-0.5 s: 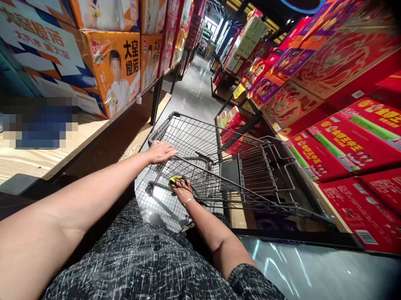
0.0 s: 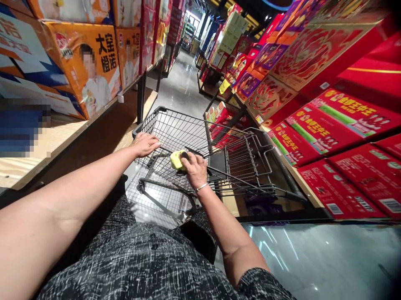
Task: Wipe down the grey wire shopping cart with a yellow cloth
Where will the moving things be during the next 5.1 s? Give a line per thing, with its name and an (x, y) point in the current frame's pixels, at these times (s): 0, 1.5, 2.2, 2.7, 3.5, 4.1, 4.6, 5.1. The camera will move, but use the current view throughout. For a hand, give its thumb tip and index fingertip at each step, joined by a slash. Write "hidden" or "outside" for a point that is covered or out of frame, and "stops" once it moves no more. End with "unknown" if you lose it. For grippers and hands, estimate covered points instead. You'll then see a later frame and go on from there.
grey wire shopping cart: (197, 160) (193, 154) (193, 153) (194, 150) (193, 148) (194, 146) (195, 142) (199, 142)
yellow cloth: (179, 158) (223, 167) (173, 161) (192, 167) (180, 168) (230, 163) (195, 149) (212, 156)
left hand: (161, 144)/(159, 146) (166, 146)/(169, 145) (170, 145)/(169, 144) (169, 138)/(165, 142) (187, 150)/(189, 150) (183, 143)/(186, 147) (194, 143)/(197, 146) (191, 142)/(194, 147)
right hand: (187, 163)/(181, 157) (230, 175)/(226, 158) (170, 172)/(167, 170) (191, 176)/(185, 173) (178, 178)/(173, 174) (223, 171)/(219, 166) (190, 160)/(187, 155) unknown

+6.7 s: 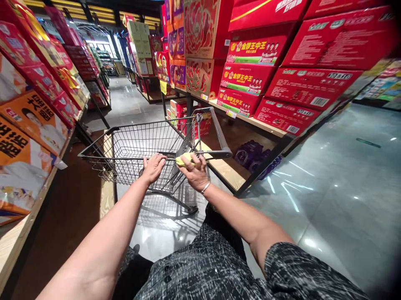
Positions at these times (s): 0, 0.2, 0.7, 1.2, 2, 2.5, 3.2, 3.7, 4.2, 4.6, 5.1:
grey wire shopping cart: (154, 152) (151, 154) (143, 161) (125, 166) (124, 163) (128, 164) (129, 162) (128, 161) (126, 160) (123, 160) (120, 161)
yellow cloth: (185, 160) (171, 166) (190, 176) (187, 128) (134, 176) (175, 151) (189, 141) (126, 197) (196, 135) (181, 144) (165, 152)
left hand: (163, 160)/(168, 160) (160, 162)/(163, 162) (141, 168)/(144, 169) (135, 179)/(146, 172) (122, 181)/(99, 167) (123, 180)/(108, 164) (113, 180)/(104, 162) unknown
right hand: (184, 170)/(177, 166) (172, 175)/(169, 173) (196, 190)/(178, 190) (194, 141)/(181, 134) (144, 174)/(129, 179) (182, 153)/(172, 150) (194, 147)/(185, 138) (140, 207)/(120, 215) (202, 139)/(193, 132) (183, 145)/(178, 141) (167, 155)/(166, 149)

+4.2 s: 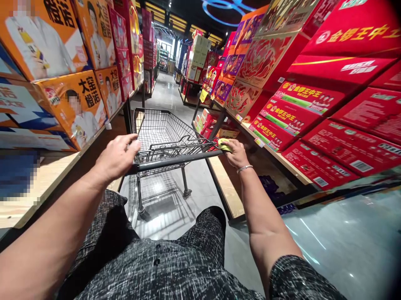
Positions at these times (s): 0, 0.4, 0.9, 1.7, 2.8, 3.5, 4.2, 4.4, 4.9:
grey wire shopping cart: (164, 142) (163, 141) (160, 140) (166, 144) (174, 146) (177, 153) (174, 160) (174, 157) (172, 153)
yellow cloth: (224, 147) (209, 148) (195, 149) (165, 163) (181, 155) (181, 157) (147, 120) (150, 130) (160, 165)
left hand: (139, 143)/(138, 137) (163, 169)/(158, 150) (134, 144)/(130, 132) (154, 149)/(162, 155) (151, 155)/(140, 159) (153, 141)/(153, 137) (144, 131)/(143, 139) (141, 131)/(141, 138) (140, 131)/(141, 136)
right hand: (228, 152)/(222, 143) (211, 150)/(207, 145) (196, 152)/(197, 147) (172, 173)/(160, 163) (185, 160)/(180, 151) (184, 164)/(180, 153) (154, 128)/(145, 120) (155, 139)/(147, 135) (163, 167)/(161, 169)

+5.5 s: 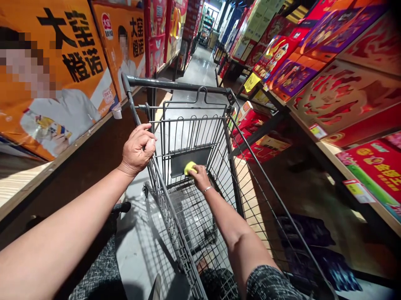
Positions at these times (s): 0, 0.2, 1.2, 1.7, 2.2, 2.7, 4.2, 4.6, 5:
yellow cloth: (190, 168) (203, 150) (229, 132) (207, 181) (165, 202) hidden (194, 205) (173, 218) (177, 210)
left hand: (154, 141)/(154, 149) (154, 141)/(154, 148) (179, 152)/(183, 139) (186, 157)/(182, 145) (182, 149)/(179, 144) (180, 145)/(180, 135) (178, 129)/(173, 127) (169, 129)/(169, 128) (185, 194)/(192, 179)
right hand: (194, 173)/(187, 172) (209, 153)/(203, 152) (227, 140)/(224, 133) (207, 189)/(204, 180) (166, 208)/(162, 193) unknown

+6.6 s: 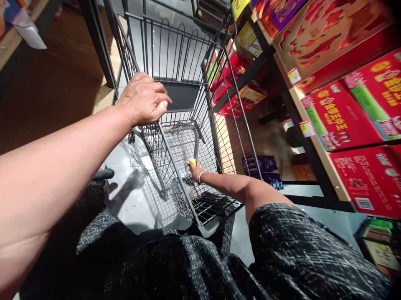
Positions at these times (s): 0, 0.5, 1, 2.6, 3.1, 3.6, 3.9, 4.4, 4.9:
grey wire shopping cart: (185, 123) (184, 125) (185, 123) (184, 121) (185, 120) (187, 128) (189, 130) (185, 135) (189, 140)
yellow cloth: (192, 163) (172, 162) (183, 172) hidden (222, 189) (191, 187) (191, 196) (236, 187) (278, 156)
left hand: (169, 103)/(171, 102) (172, 106)/(172, 97) (178, 145)/(182, 137) (181, 137)/(175, 132) (179, 138)/(172, 135) (181, 148)/(173, 146) (181, 156)/(172, 154) (218, 182)/(210, 163) outside
right hand: (192, 177)/(188, 163) (174, 173)/(168, 150) (192, 185)/(178, 176) unknown

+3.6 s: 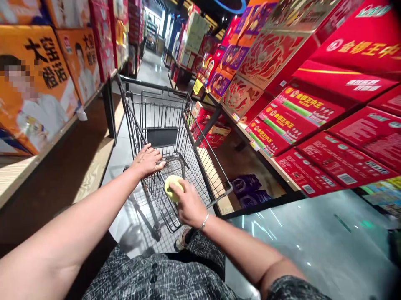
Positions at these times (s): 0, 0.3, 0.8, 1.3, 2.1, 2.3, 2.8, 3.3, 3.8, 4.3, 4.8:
grey wire shopping cart: (170, 154) (172, 155) (170, 158) (172, 161) (175, 159) (174, 154) (171, 148) (165, 146) (175, 153) stops
yellow cloth: (174, 187) (175, 195) (209, 188) (231, 162) (128, 160) (139, 161) (133, 156) (119, 163) (134, 163) (149, 205) (141, 212)
left hand: (166, 163)/(161, 164) (166, 168)/(160, 169) (191, 180)/(186, 171) (95, 142)/(88, 121) (129, 171)/(129, 158) (124, 168)/(132, 160) (115, 155)/(130, 157) (97, 147)/(116, 143) (130, 187)/(103, 159) (140, 202)/(140, 190) (125, 216)/(147, 192)
right hand: (182, 202)/(171, 183) (178, 214)/(169, 193) (210, 196)/(206, 183) (228, 163)/(230, 159) (132, 184)/(130, 180) (142, 171)/(148, 151) (124, 173)/(137, 138) (115, 169)/(121, 148) (149, 172)/(152, 154) (163, 198)/(157, 192) (143, 211)/(149, 197)

